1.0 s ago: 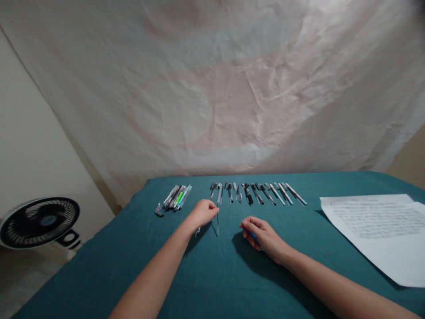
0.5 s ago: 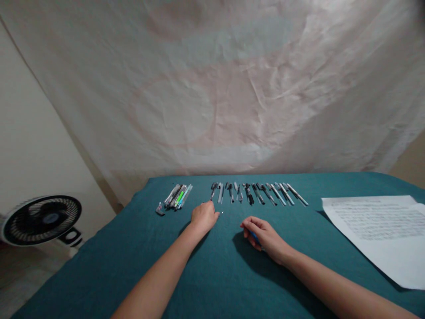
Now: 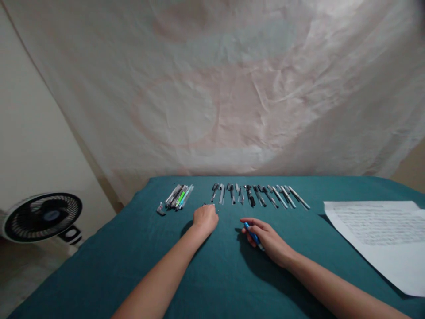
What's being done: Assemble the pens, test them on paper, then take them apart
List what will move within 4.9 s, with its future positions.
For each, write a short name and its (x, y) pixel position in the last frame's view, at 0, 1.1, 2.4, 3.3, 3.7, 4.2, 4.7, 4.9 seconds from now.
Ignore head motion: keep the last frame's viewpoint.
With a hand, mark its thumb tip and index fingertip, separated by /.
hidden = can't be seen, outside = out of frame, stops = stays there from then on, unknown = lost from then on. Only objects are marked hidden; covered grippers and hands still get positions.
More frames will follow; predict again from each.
blue pen barrel: (254, 236) (207, 223) (212, 215) stops
pen with turquoise grip: (187, 196) (187, 196) (191, 189) (233, 204) (230, 216) stops
left hand: (216, 215)/(214, 216) (185, 202)/(181, 202) (186, 198)/(184, 200) (233, 208)/(234, 212) (236, 209)/(238, 214) stops
right hand: (250, 228)/(241, 221) (218, 213)/(218, 211) (221, 214)/(219, 212) (241, 187)/(242, 194) (237, 191)/(238, 198) (237, 192)/(239, 198) unknown

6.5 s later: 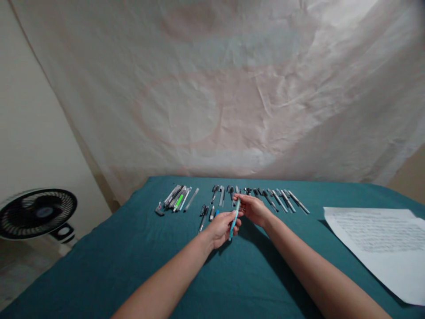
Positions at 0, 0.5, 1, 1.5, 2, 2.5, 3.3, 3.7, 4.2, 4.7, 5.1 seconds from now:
pen with turquoise grip: (234, 221) (236, 233) (231, 234) (228, 237) (230, 242) (229, 242) (226, 239) (227, 247) (224, 236) (214, 223) (224, 227)
translucent turquoise upper pen barrel: hidden hidden hidden (237, 208) (243, 199) (230, 215) (220, 216) stops
white pen refill: hidden hidden hidden (235, 220) (239, 216) (239, 216) (231, 217) (234, 215) (227, 221) (219, 228) (220, 224)
left hand: (236, 212)/(242, 215) (236, 221)/(237, 223) (234, 221)/(236, 223) (235, 223)/(237, 222) (238, 226)/(240, 228) (237, 226)/(241, 227) (232, 222)/(234, 223) (241, 229)/(244, 232) (232, 220)/(235, 219) (220, 206)/(223, 203) (215, 213)/(219, 210)
right hand: (240, 197)/(236, 196) (235, 203)/(235, 207) (232, 205)/(233, 210) (238, 200)/(235, 201) (246, 192)/(244, 192) (229, 206)/(234, 206) (231, 204)/(231, 210) (235, 199)/(237, 204) (227, 208)/(229, 214) (220, 215)/(222, 216) (225, 224)/(228, 216)

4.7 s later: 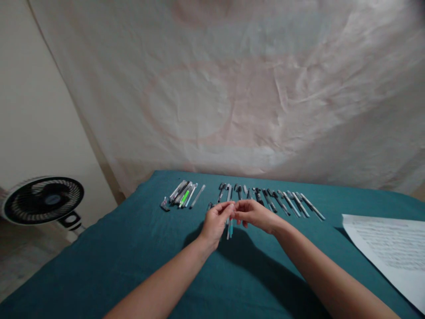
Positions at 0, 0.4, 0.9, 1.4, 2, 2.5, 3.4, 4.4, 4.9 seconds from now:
pen with turquoise grip: (232, 227) (237, 230) (235, 233) (234, 233) (239, 234) stops
clear gray pen: (197, 197) (197, 197) (197, 197) (197, 197) (201, 192) (201, 193) (243, 215) (235, 224) (234, 218)
left hand: (231, 206)/(234, 202) (225, 213)/(229, 210) (226, 218)/(233, 214) (227, 220)/(235, 216) (200, 202)/(203, 196) (198, 204)/(201, 204) (244, 218)/(244, 216) (237, 207)/(239, 214) (237, 208)/(241, 211)
right hand: (232, 215)/(233, 217) (235, 224)/(238, 217) (237, 224)/(236, 217) (237, 223)/(235, 218) (239, 217)/(237, 219) (242, 209)/(241, 213) (250, 189)/(240, 194) (236, 200)/(232, 212) (238, 198)/(232, 207)

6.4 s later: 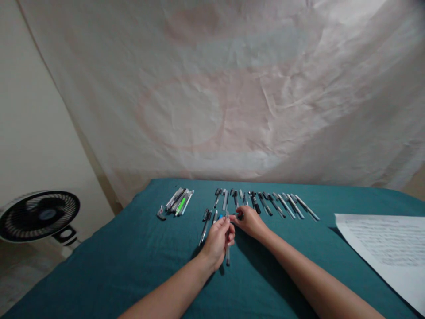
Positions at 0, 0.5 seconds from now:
right hand: (234, 219)/(236, 214) (230, 209)/(230, 219)

